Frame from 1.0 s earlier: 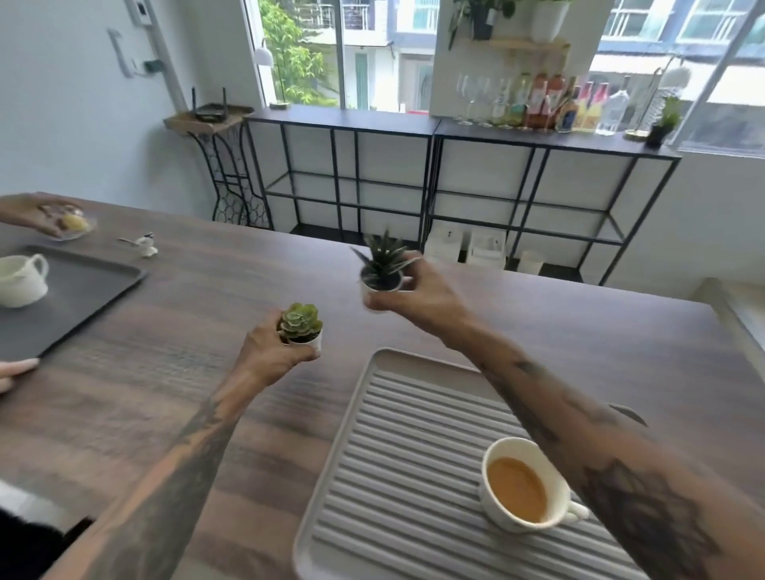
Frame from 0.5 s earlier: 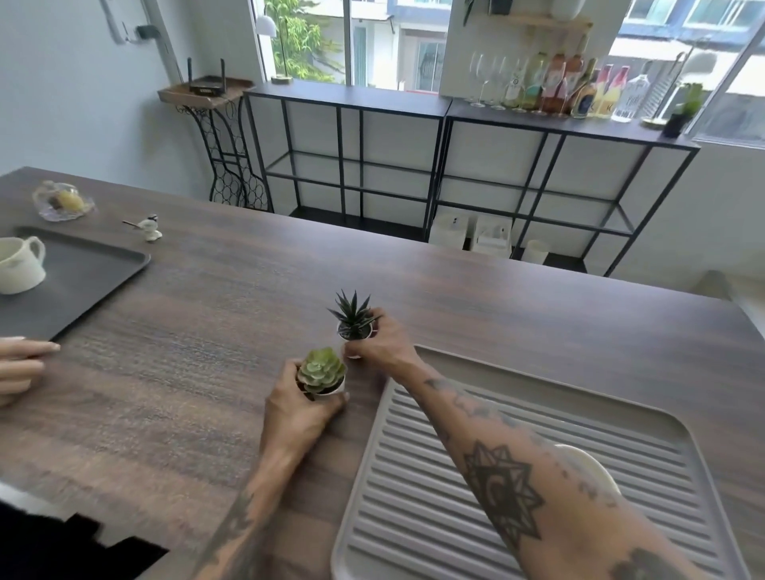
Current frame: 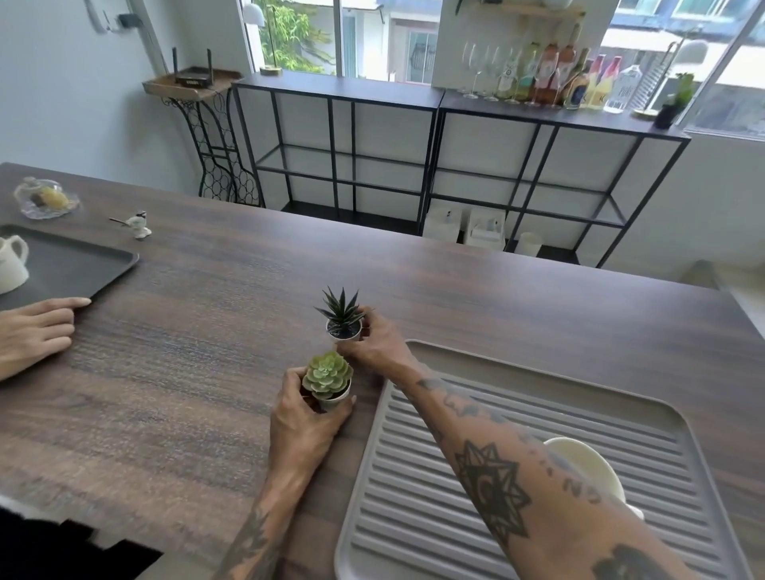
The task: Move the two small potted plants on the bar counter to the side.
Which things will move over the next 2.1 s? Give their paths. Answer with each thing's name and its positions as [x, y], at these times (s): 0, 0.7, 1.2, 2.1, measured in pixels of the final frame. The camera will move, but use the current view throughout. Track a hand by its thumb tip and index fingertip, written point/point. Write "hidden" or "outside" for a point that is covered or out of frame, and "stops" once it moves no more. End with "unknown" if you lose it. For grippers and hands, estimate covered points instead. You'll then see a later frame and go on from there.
left hand: [355, 401]/[320, 379] [375, 461]/[374, 449] [473, 473]/[463, 433] [479, 474]/[465, 421]
right hand: [337, 351]/[346, 320] [548, 318]/[537, 294] [647, 530]/[643, 492] [630, 513]/[624, 477]

